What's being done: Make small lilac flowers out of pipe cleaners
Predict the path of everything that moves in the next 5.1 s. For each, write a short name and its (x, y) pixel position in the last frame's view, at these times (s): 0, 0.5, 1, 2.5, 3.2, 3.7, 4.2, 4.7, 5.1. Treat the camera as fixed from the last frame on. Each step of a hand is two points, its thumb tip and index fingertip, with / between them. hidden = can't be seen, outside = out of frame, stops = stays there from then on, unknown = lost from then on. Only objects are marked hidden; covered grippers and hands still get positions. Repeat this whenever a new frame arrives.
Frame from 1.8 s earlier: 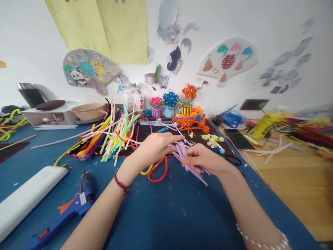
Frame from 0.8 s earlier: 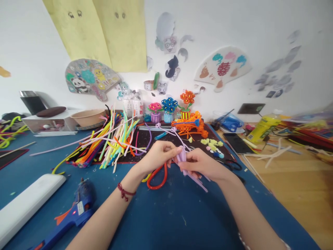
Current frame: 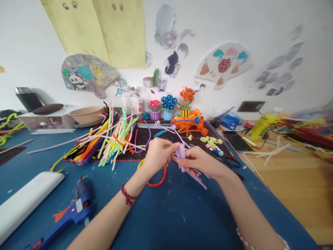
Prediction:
bunch of short lilac pipe cleaners: (182, 155) (180, 156) (180, 155) (179, 157) (177, 159) (181, 149) (183, 151) (184, 151) (199, 138)
left hand: (182, 145)/(174, 159) (183, 147)/(177, 155) (184, 147)/(176, 158) (182, 149)/(182, 153) (179, 148)/(178, 152) (186, 147)/(181, 146) (187, 147)/(182, 149) (188, 147)/(182, 148) (179, 150)/(180, 149)
right hand: (175, 161)/(182, 171) (174, 162)/(182, 171) (174, 162)/(183, 169) (175, 165)/(182, 172) (174, 167)/(183, 173) (176, 157)/(183, 164) (178, 160)/(186, 167) (178, 161)/(186, 168) (191, 140)/(196, 149)

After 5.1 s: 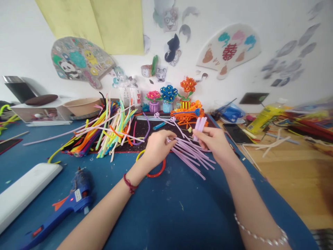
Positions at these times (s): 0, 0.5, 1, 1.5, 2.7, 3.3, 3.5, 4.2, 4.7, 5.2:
bunch of short lilac pipe cleaners: (199, 129) (199, 128) (192, 132) (191, 133) (187, 135) (189, 132) (185, 135) stops
single short lilac pipe cleaner: hidden hidden (176, 128) (177, 128) (176, 129) (182, 132) (182, 133) hidden hidden hidden
left hand: (178, 142)/(178, 141) (170, 139)/(171, 142) (166, 129)/(169, 133) (164, 128)/(166, 131) (167, 130)/(170, 133) (175, 137)/(176, 140) (180, 138)/(180, 138) (180, 132)/(181, 137) (186, 135)/(182, 139) (183, 136)/(180, 140)
right hand: (190, 132)/(195, 140) (191, 129)/(194, 137) (185, 136)/(189, 143) (185, 138)/(190, 147) (182, 139)/(187, 150) (184, 133)/(188, 140) (180, 138)/(185, 146) (181, 134)/(184, 147) stops

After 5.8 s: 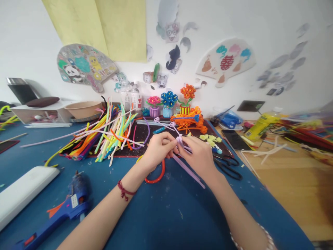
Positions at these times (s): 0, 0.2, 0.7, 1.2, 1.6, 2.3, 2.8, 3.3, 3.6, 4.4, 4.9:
left hand: (180, 142)/(177, 146) (181, 143)/(180, 145) (181, 140)/(179, 143) (181, 138)/(181, 138) (180, 137)/(179, 134) (178, 135)/(178, 134) (179, 141)/(179, 135) (180, 142)/(178, 142) (182, 140)/(177, 150) (178, 142)/(178, 151) (178, 143)/(181, 144)
right hand: (179, 144)/(179, 144) (181, 142)/(181, 146) (178, 144)/(179, 148) (183, 140)/(182, 139) (191, 137)/(186, 135) (184, 141)/(179, 139) (179, 144)/(180, 148) (183, 145)/(180, 146) (183, 146)/(178, 147) (181, 143)/(179, 142) (181, 142)/(180, 141)

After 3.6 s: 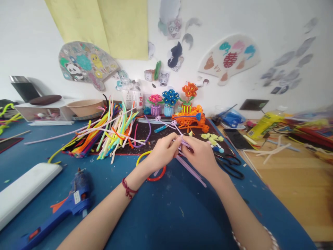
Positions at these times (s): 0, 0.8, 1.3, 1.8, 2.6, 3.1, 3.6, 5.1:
left hand: (183, 138)/(178, 149) (179, 140)/(179, 149) (179, 141)/(182, 142) (180, 141)/(178, 151) (184, 142)/(179, 151) (185, 143)/(182, 151) (184, 143)/(182, 150) (182, 142)/(184, 137)
right hand: (184, 144)/(180, 145) (183, 142)/(180, 140) (183, 141)/(181, 139) (184, 141)/(182, 144) (185, 140)/(181, 140) stops

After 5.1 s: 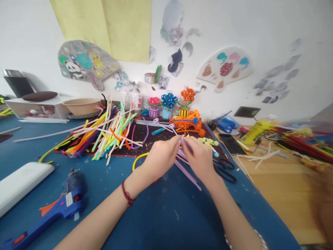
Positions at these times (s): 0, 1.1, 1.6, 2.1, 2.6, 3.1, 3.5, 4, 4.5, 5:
bunch of short lilac pipe cleaners: (183, 140) (183, 140) (183, 140) (183, 140) (182, 142) (179, 145) (177, 145) (176, 146) (177, 147) (179, 145)
left hand: (179, 145)/(182, 140) (181, 145)/(184, 136) (180, 146)/(185, 137) (180, 146)/(184, 137) (178, 147)/(185, 136) (175, 147)/(179, 141) (170, 147)/(170, 148) (173, 148)/(169, 152) (175, 147)/(172, 156) (181, 146)/(179, 149)
right hand: (183, 142)/(180, 144) (183, 142)/(180, 145) (184, 142)/(181, 145) (183, 142)/(180, 144) (182, 144)/(178, 145) (180, 147)/(176, 148) (179, 147)/(177, 150) (178, 148)/(177, 151) (179, 148)/(178, 152) (181, 146)/(178, 149)

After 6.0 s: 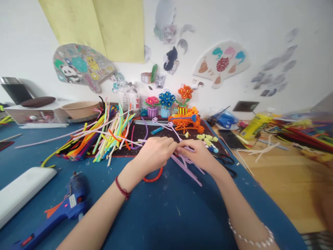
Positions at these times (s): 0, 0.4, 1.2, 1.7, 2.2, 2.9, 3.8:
bunch of short lilac pipe cleaners: (177, 147) (179, 146) (179, 149) (181, 147) (182, 145) (180, 142) (188, 134)
left hand: (168, 147)/(170, 151) (172, 147)/(172, 151) (170, 148)/(173, 153) (172, 148)/(175, 152) (182, 150)/(182, 153) (174, 144)/(176, 148) (180, 141)/(185, 143)
right hand: (175, 148)/(175, 153) (179, 144)/(182, 151) (178, 149)/(179, 156) (177, 147)/(183, 150) (184, 139)/(186, 149) (181, 143)/(181, 149) (179, 140)/(176, 142)

